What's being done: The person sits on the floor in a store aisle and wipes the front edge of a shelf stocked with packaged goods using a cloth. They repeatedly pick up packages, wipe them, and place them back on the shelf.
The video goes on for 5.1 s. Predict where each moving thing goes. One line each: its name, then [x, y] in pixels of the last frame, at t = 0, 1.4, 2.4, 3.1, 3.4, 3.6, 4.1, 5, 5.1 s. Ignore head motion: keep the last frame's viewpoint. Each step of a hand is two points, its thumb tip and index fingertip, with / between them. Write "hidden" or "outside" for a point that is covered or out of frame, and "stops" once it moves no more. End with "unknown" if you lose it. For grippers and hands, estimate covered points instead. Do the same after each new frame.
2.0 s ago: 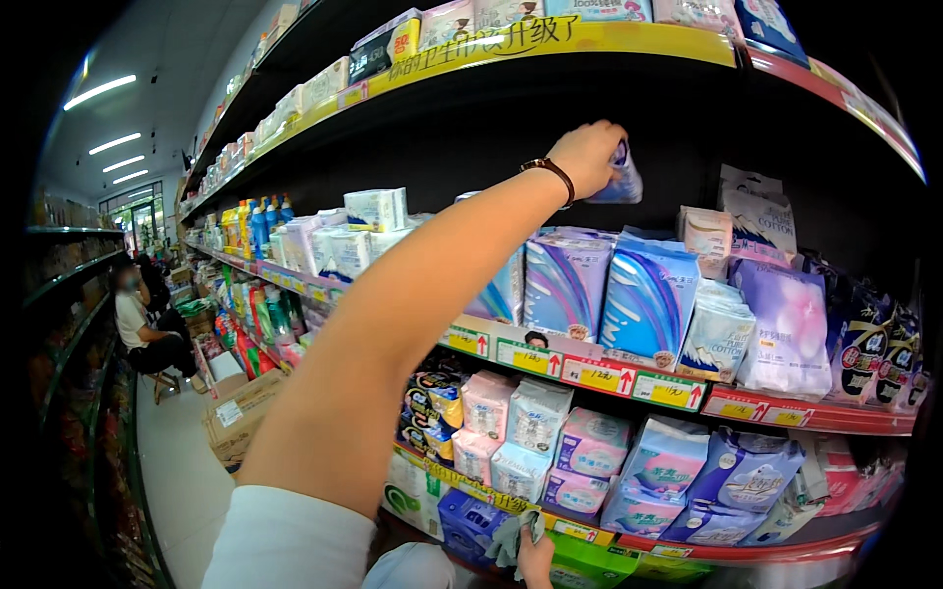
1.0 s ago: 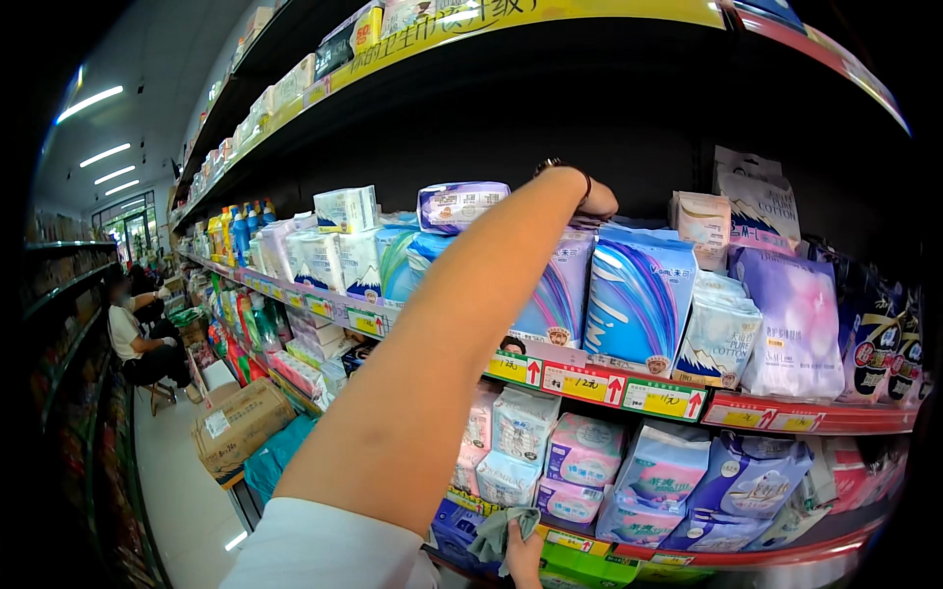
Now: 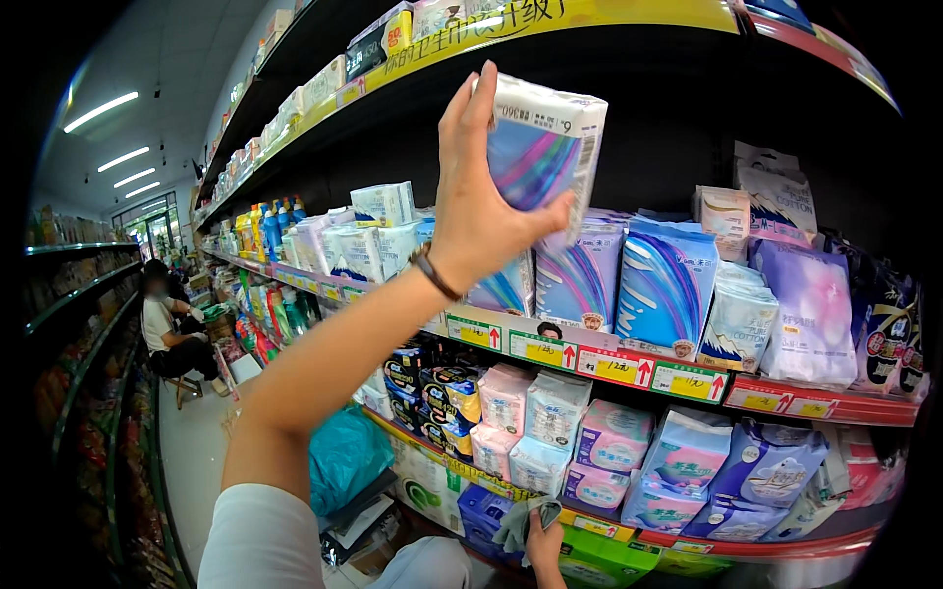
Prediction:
grey-green cloth: [525, 523] [533, 535] [531, 534] [537, 530] [540, 529] stops
purple swirl-print pad pack: [539, 159] [544, 438] [575, 266] [628, 312] stops
left hand: [559, 198]/[487, 69] [527, 473]/[527, 397] [587, 249]/[595, 211] [626, 279]/[621, 185] [657, 331]/[666, 216] [649, 327]/[662, 236] [629, 332]/[655, 235] [657, 322]/[658, 237] [648, 315]/[653, 233]
right hand: [535, 510]/[535, 518] [540, 526]/[552, 506] [530, 519]/[537, 509] [535, 515]/[537, 506] [541, 513]/[544, 504] [545, 513]/[547, 506] [545, 512]/[544, 506] [551, 512]/[553, 503] [550, 512]/[552, 503]

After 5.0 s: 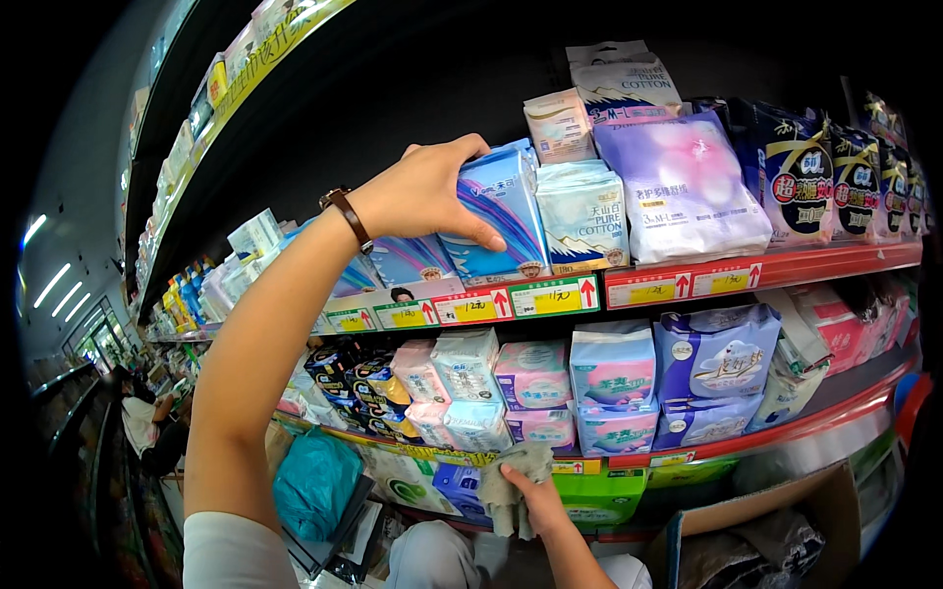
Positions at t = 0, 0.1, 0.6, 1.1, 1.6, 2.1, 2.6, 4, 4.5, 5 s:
grey-green cloth: [513, 484] [512, 484] [514, 484] [514, 483] [517, 482] [524, 484] [592, 486] [427, 563] [501, 556] [471, 548]
blue swirl-print pad pack: hidden hidden hidden hidden hidden [477, 127] [453, 463] outside outside [417, 561]
left hand: [498, 250]/[486, 168] [492, 247]/[480, 166] [492, 227]/[472, 153] [517, 159]/[502, 165] [508, 171]/[498, 165] [484, 135]/[479, 108] [442, 482]/[424, 394] outside/[417, 552] outside/[421, 550] [405, 562]/[401, 518]
right hand: [505, 467]/[510, 457] [505, 468]/[510, 457] [508, 466]/[511, 457] [507, 465]/[511, 455] [511, 463]/[515, 453] [519, 463]/[524, 452] [602, 507]/[588, 416] [420, 583]/[430, 558] [503, 562]/[502, 562] [456, 560]/[463, 532]

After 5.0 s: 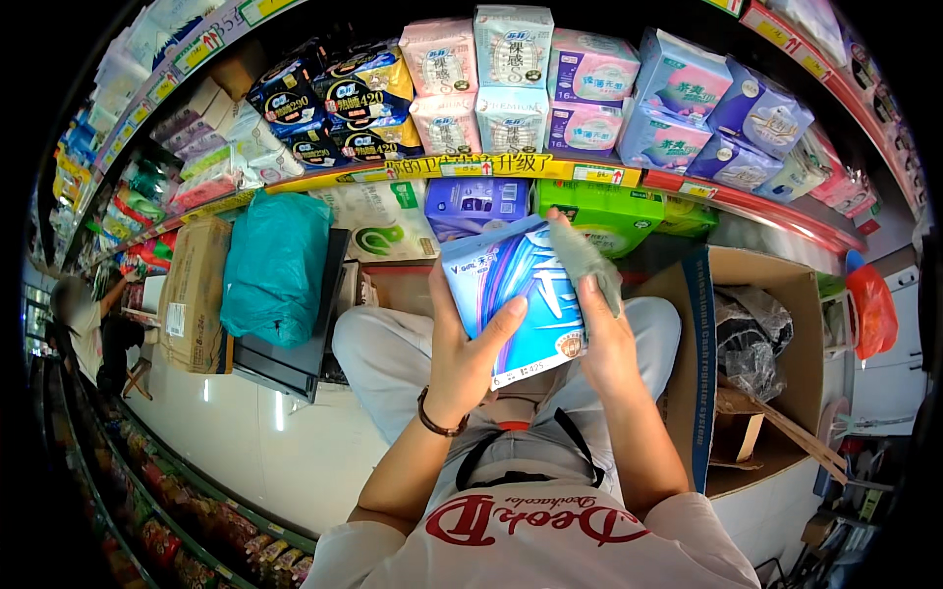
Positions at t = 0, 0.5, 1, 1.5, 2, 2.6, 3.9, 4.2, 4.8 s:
grey-green cloth: [586, 262] [614, 257] [506, 317] [524, 325] [510, 309] hidden hidden hidden hidden
blue swirl-print pad pack: [514, 300] [524, 303] [406, 278] [413, 283] [474, 238] hidden hidden hidden hidden
left hand: [517, 302]/[462, 243] [470, 269]/[473, 233] [341, 260]/[391, 223] [487, 309]/[305, 270] [528, 335]/[457, 244] [525, 238]/[512, 171] unknown
right hand: [583, 280]/[557, 244] [608, 270]/[555, 259] [519, 405]/[489, 355] [579, 309]/[536, 297] [528, 343]/[513, 254] [552, 195]/[548, 163] unknown

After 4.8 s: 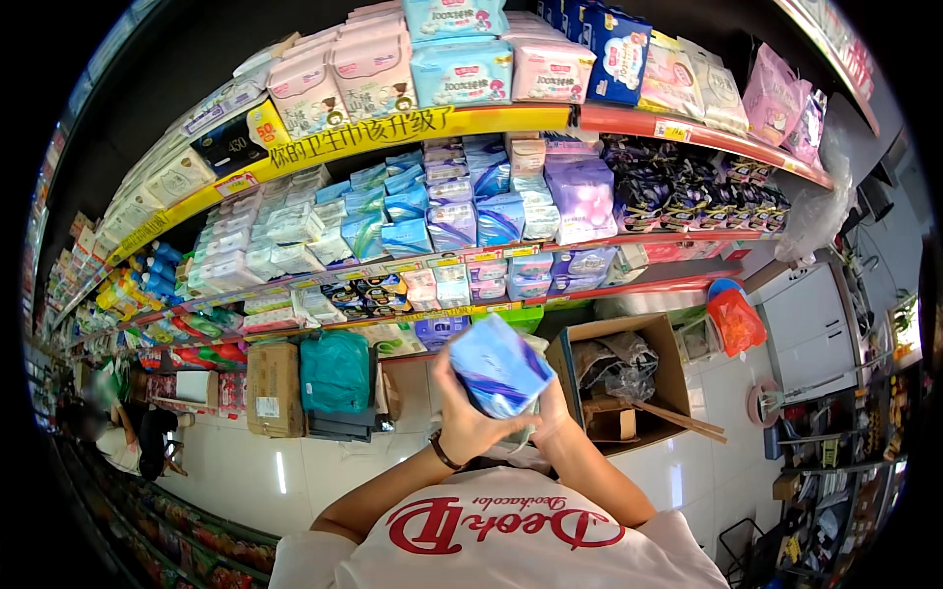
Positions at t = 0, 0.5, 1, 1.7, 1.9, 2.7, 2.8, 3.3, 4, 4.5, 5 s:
grey-green cloth: [511, 440] [568, 331] [628, 338] [598, 339] [596, 341] [594, 339] [600, 334] [588, 312] [635, 257] [610, 220] [599, 255]
blue swirl-print pad pack: [500, 367] [568, 361] [498, 164] [496, 178] [497, 179] [502, 182] [505, 182] [495, 184] stops
small white cotton pad pack: hidden hidden hidden hidden hidden hidden hidden [544, 213] [547, 186] [586, 266] [566, 269]
left hand: [535, 416]/[458, 339] [567, 392]/[558, 326] [491, 190]/[470, 146] [486, 190]/[472, 153] [485, 191]/[473, 154] [512, 214]/[499, 181] [514, 212]/[503, 182] [529, 197]/[531, 196] [550, 163]/[542, 166] [575, 228]/[574, 236] [603, 258]/[552, 232]
right hand: [535, 344]/[496, 346] [573, 340]/[543, 345] [641, 307]/[618, 298] [619, 312]/[599, 299] [616, 313]/[597, 301] [607, 331]/[605, 331] [614, 328]/[607, 328] [636, 300]/[623, 298] [662, 253]/[641, 243] [606, 228]/[594, 230] [602, 259]/[583, 260]

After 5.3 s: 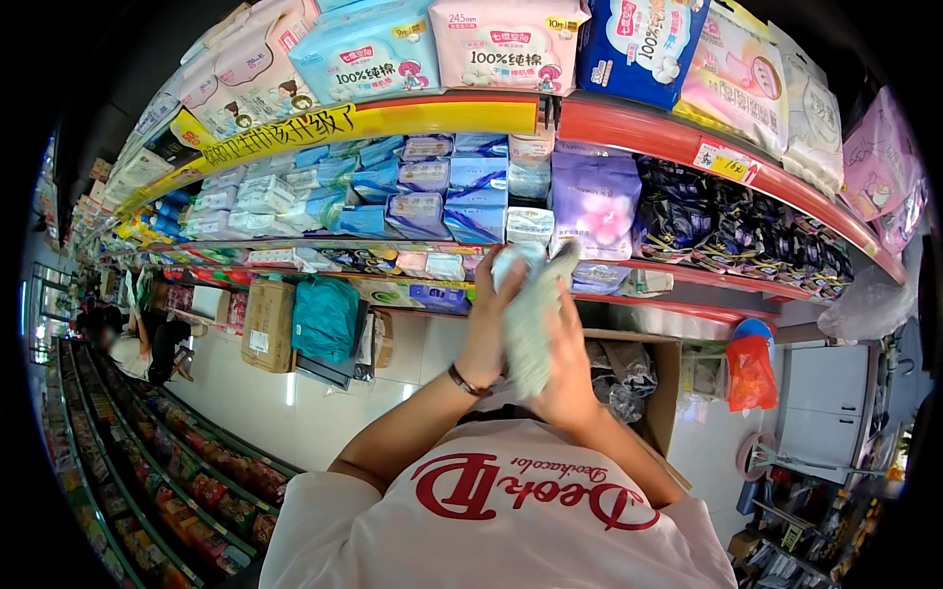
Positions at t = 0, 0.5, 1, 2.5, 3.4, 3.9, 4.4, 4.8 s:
grey-green cloth: [535, 321] [502, 303] [548, 295] [603, 355] [600, 354] [592, 344] [609, 266] [608, 296]
small white cotton pad pack: [513, 269] [574, 338] hidden [541, 196] [532, 196] stops
small white cotton pad pack: hidden hidden hidden hidden hidden [538, 166] [572, 302] [579, 330]
left hand: [514, 270]/[514, 251] [582, 367]/[540, 262] [555, 353]/[547, 270] [528, 207]/[531, 179] [526, 170]/[528, 163] [526, 164]/[529, 139] [559, 248]/[585, 249] [572, 292]/[579, 270]
right hand: [528, 360]/[523, 316] [589, 305]/[545, 299] [552, 327]/[552, 290] [618, 329]/[598, 326] [617, 333]/[598, 328] [623, 321]/[595, 317] [609, 289]/[610, 266] [597, 314]/[599, 283]

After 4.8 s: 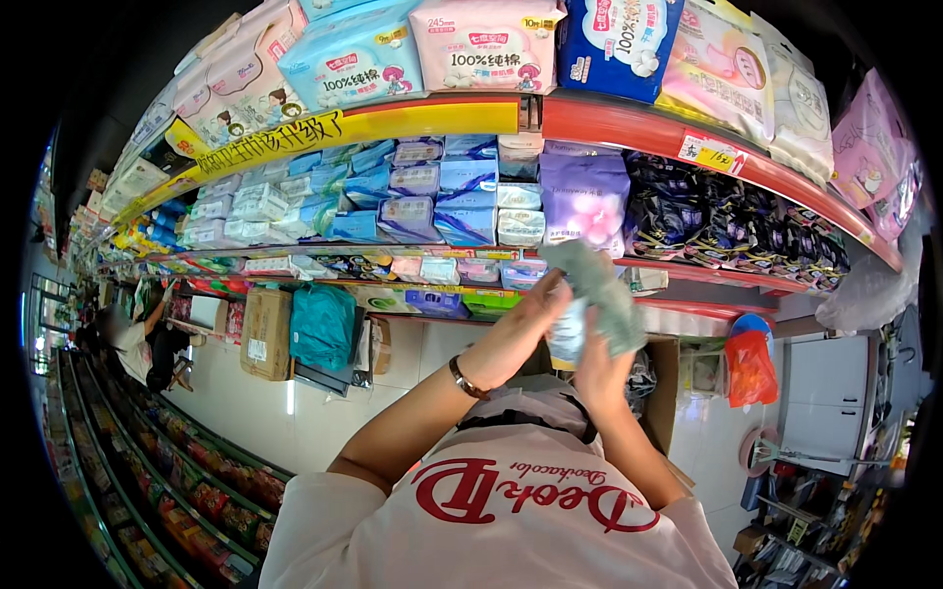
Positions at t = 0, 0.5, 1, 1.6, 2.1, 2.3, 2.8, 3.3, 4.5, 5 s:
grey-green cloth: [597, 292] [579, 339] [532, 396] [541, 312] [544, 342] [545, 352] [554, 361] [563, 353] [574, 319] [611, 333]
small white cotton pad pack: [569, 327] [488, 270] [537, 325] [510, 349] [554, 348] [502, 284] [526, 152] [522, 161] [517, 177] hidden
small peach pad pack: [520, 149] [520, 149] [520, 149] [520, 149] [520, 149] [520, 149] [520, 149] [520, 149] [520, 149] [540, 161]
left hand: [559, 288]/[567, 267] [429, 238]/[493, 223] [557, 377]/[527, 287] [529, 371]/[505, 284] [539, 359]/[552, 315] [495, 297]/[490, 254] [520, 168]/[509, 130] [503, 165]/[512, 133] [492, 160]/[486, 140] [536, 163]/[523, 142]
right hand: [586, 310]/[587, 279] [586, 349]/[579, 305] [570, 311]/[536, 298] [551, 336]/[539, 315] [565, 318]/[538, 308] [574, 320]/[552, 318] [581, 340]/[559, 336] [582, 335]/[564, 331] [599, 318]/[594, 295] [614, 343]/[616, 323]

